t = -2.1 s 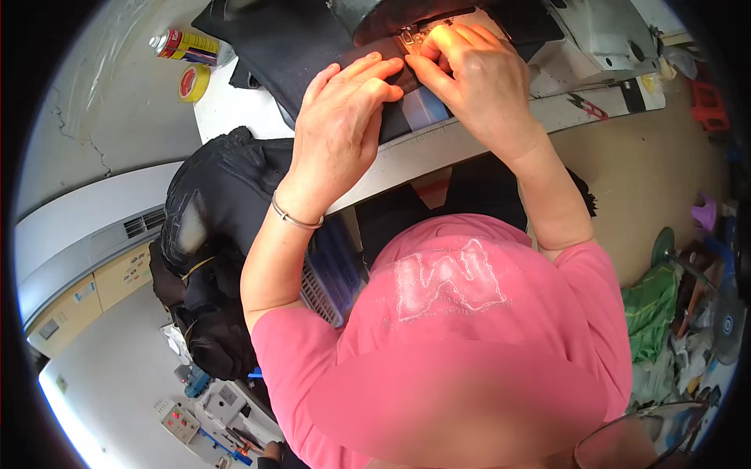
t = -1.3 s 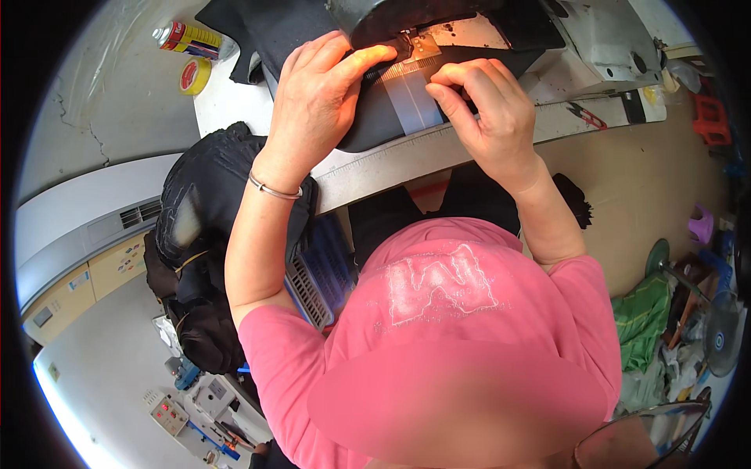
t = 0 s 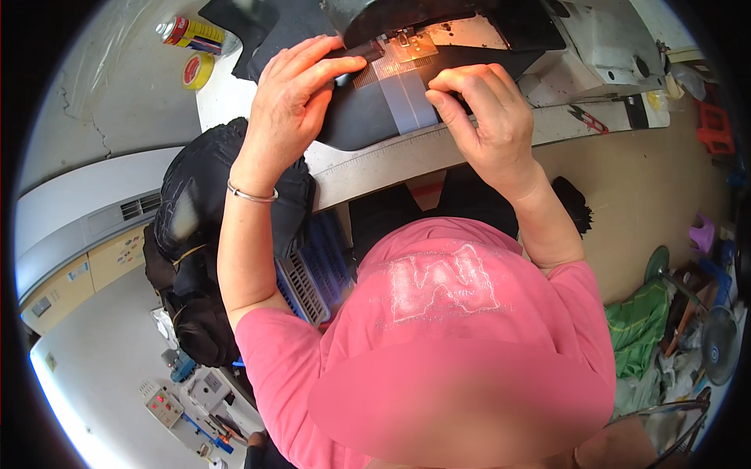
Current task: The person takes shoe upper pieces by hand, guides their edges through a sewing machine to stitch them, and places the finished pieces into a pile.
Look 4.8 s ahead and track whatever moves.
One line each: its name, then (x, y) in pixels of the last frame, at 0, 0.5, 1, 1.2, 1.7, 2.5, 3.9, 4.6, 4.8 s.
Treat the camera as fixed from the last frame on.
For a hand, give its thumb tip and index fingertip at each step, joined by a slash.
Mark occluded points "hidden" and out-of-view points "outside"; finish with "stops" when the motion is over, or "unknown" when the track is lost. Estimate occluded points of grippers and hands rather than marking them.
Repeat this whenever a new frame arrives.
black shoe upper piece: (293, 26) (276, 79) (348, 174) (371, 195) (407, 179) (438, 147) (276, 29) (312, 209) (220, 251)
left hand: (325, 81)/(356, 61) (335, 106)/(373, 83) (344, 52)/(321, 43) (354, 62)/(347, 49) (382, 73)/(386, 46) (391, 65)/(377, 43) (337, 11)/outside (342, 173)/(329, 117) (398, 352)/(412, 349)
right hand: (432, 92)/(443, 88) (411, 103)/(409, 83) (352, 180)/(337, 153) (368, 156)/(347, 164) (414, 133)/(404, 149) (439, 131)/(450, 107) (359, 119)/(387, 66) (356, 171)/(343, 159) (288, 148)/(272, 154)

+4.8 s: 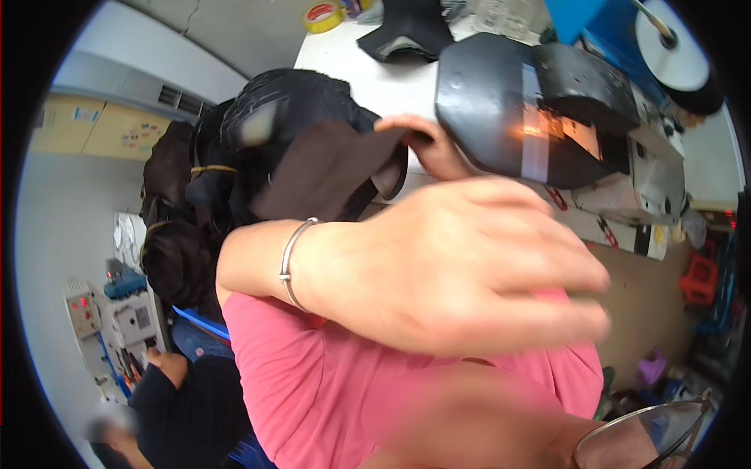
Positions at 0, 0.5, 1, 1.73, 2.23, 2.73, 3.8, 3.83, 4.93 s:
black shoe upper piece: (334, 170) (415, 26) (507, 13) stops
black shoe upper piece: (287, 108) (287, 108) (287, 108) (308, 153) (304, 162) (432, 138) (526, 202) (527, 202) (521, 137)
left hand: (541, 316)/(580, 300) (539, 256)/(550, 169) (428, 235)/(453, 212) (356, 207)/(347, 182) (300, 190)/(298, 176) (446, 215)/(462, 179) (517, 131)/(529, 115) (518, 131)/(530, 115) (503, 92)/(493, 54)
right hand: (393, 132)/(377, 128) (441, 47)/(451, 38) (393, 135)/(392, 110) (376, 186)/(367, 173) (368, 142)/(363, 135) (482, 151)/(502, 91) (517, 186)/(524, 157) (517, 186)/(525, 157) (519, 188)/(536, 171)

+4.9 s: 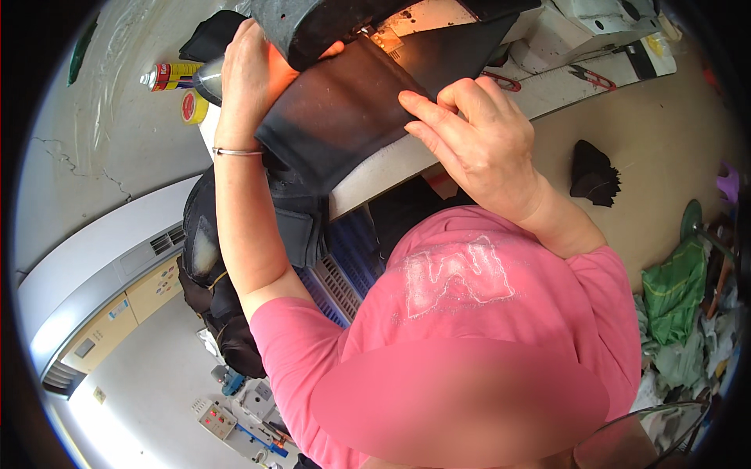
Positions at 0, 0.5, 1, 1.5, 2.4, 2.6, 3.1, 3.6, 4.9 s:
black shoe upper piece: (334, 111) (292, 82) (276, 81) (350, 109) (251, 86) (249, 83) (257, 55) (251, 43) (267, 40)
left hand: (332, 47)/(295, 25) (287, 10)/outside (257, 44)/(249, 27) (316, 94)/(324, 76) (365, 100)/(366, 81) (365, 102)/(367, 85) (330, 86)/(351, 63) (327, 80)/(351, 49) (333, 52)/(336, 35)
right hand: (418, 128)/(412, 102) (372, 107)/(375, 61) (404, 193)/(392, 170) (323, 202)/(314, 155) (375, 50)/(399, 37) (378, 45)/(406, 39) (400, 80)/(384, 55) (390, 75)/(381, 50) (396, 72)/(381, 49)

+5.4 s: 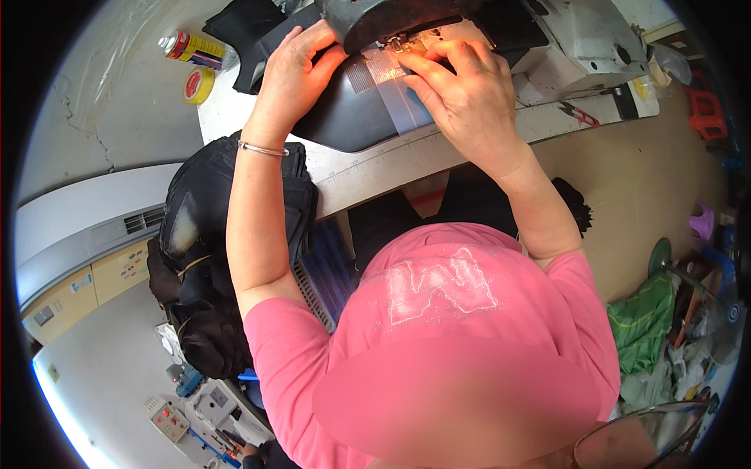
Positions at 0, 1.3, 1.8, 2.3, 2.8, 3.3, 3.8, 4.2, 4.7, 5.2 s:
black shoe upper piece: (287, 30) (325, 157) (393, 176) (391, 177) (409, 165) (422, 155) (403, 124) (373, 109) (316, 73) (265, 73)
left hand: (344, 51)/(348, 38) (327, 77)/(316, 53) (356, 105)/(378, 85) (366, 98)/(381, 68) (383, 90)/(391, 55) (383, 83)/(384, 63) (391, 82)/(366, 54) (381, 83)/(335, 53) (367, 30)/outside (318, 52)/(309, 10)
right hand: (413, 80)/(402, 56) (319, 171)/(321, 150) (388, 160)/(404, 176) (420, 144)/(411, 149) (443, 137)/(434, 135) (450, 154)/(457, 123) (441, 138)/(443, 106) (429, 137)/(431, 111) (397, 134)/(404, 90) (385, 134)/(399, 93)

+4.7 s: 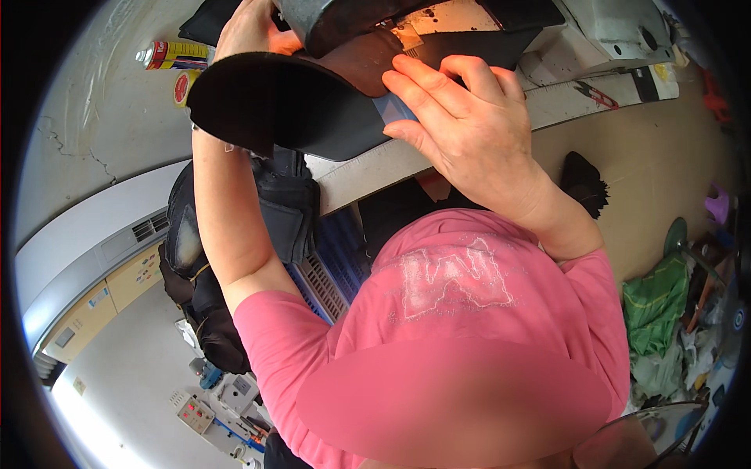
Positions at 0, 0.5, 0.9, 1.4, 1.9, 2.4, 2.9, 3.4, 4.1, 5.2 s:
black shoe upper piece: (287, 82) (236, 85) (323, 234) (275, 250) (209, 43) (199, 47) stops
black shoe upper piece: (279, 205) (279, 205) (279, 205) (279, 205) (279, 205) (279, 205) (237, 249) (229, 291) (179, 306) (197, 271)
left hand: (346, 17)/outside (296, 47)/(281, 2) (378, 151)/(347, 83) (281, 209)/(305, 158) (219, 50)/(197, 48) (295, 83)/(278, 64) (336, 239)/(333, 233) (226, 225)/(236, 181) (139, 315)/(148, 277) (162, 213)/(162, 169)
right hand: (394, 131)/(397, 82) (380, 132)/(392, 86) (412, 164)/(397, 137) (370, 169)/(353, 154) (274, 31)/(283, 14) (326, 123)/(314, 109) (301, 205)/(291, 206) (298, 241)/(290, 244) (306, 186)/(280, 191) (252, 278)/(253, 257)

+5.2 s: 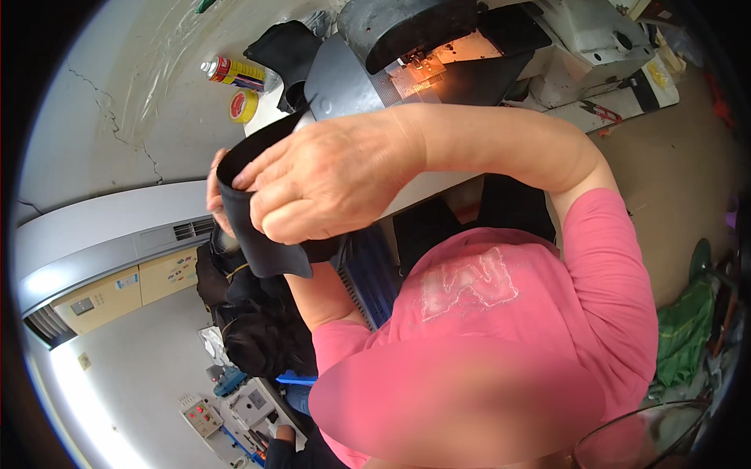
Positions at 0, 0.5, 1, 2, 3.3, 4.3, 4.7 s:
black shoe upper piece: (264, 205) (392, 173) (402, 186) (414, 185) (394, 128) (331, 89) (352, 104)
left hand: (224, 190)/(228, 158) (394, 118)/(391, 88) (402, 118)/(404, 86) (411, 107)/(415, 72) (418, 110)/(389, 64) (355, 45)/(343, 14) (376, 97)/(351, 60)
right hand: (302, 234)/(307, 215) (456, 197)/(457, 206) (456, 205)/(441, 198) (466, 185)/(455, 163) (451, 167)/(446, 136) (406, 131)/(409, 92) (418, 205)/(411, 180)

